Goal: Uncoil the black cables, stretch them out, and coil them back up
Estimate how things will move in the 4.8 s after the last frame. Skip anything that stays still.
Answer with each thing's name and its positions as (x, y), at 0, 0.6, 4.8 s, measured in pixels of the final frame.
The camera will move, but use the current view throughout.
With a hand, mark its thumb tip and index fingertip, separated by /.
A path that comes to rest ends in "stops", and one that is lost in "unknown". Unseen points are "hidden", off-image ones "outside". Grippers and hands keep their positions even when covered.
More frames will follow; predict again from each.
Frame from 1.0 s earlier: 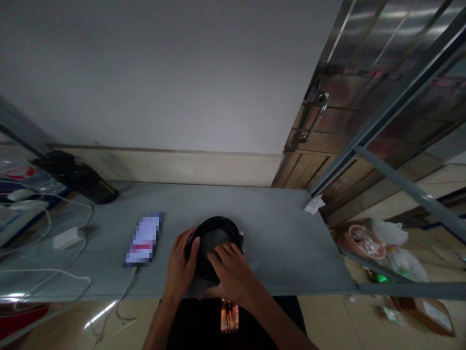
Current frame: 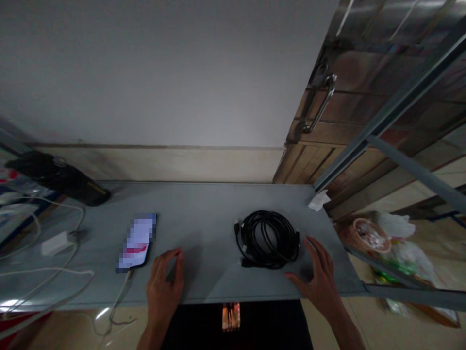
right hand: (285, 269)/(304, 240) (299, 259)/(312, 241) unknown

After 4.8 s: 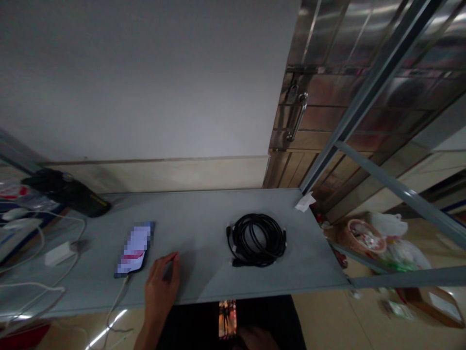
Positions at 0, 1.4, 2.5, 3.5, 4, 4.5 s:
black cable: hidden (318, 195) (228, 248) (216, 249) (214, 259) (233, 249)
left hand: (178, 260)/(177, 256) (177, 262)/(177, 257) (215, 277)/(214, 262) (203, 277)/(183, 260) (192, 277)/(195, 264) (139, 273)/(139, 265)

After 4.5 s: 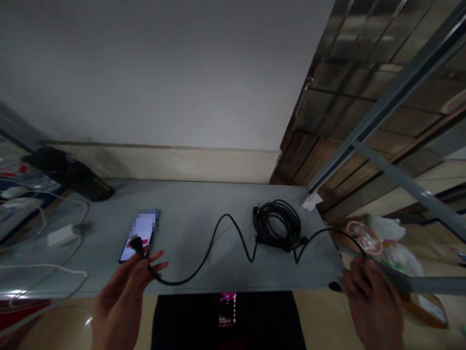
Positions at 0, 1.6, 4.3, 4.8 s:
black cable: (244, 243) (190, 257) (209, 231) (209, 231)
right hand: (369, 270)/(364, 272) (196, 277)/(185, 267) unknown

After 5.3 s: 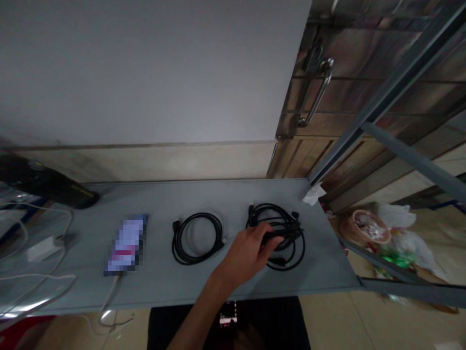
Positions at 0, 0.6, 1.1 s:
black cable: (284, 243) (234, 230) (202, 270)
left hand: (281, 240)/(275, 239) (215, 244)/(220, 253) (174, 304)/(185, 286)
right hand: (222, 338)/(223, 325) (215, 337)/(217, 324) (222, 339)/(217, 333)

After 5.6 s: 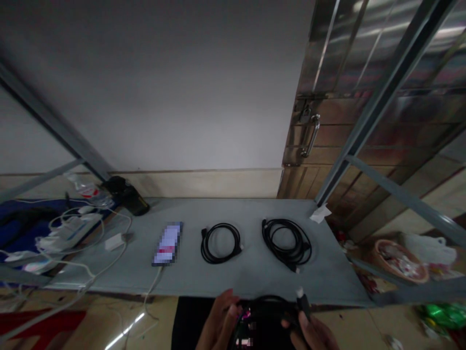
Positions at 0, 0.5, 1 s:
black cable: (268, 303) (253, 287) (241, 274)

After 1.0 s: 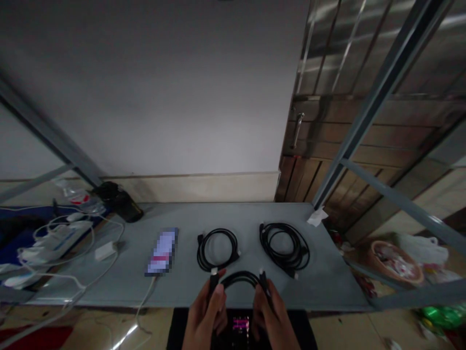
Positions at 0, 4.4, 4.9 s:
black cable: (239, 283) (217, 238) (217, 238)
black cable: hidden (271, 224) (248, 217)
left hand: (221, 285)/(225, 273) (278, 235)/(279, 244) (249, 228)/(254, 235)

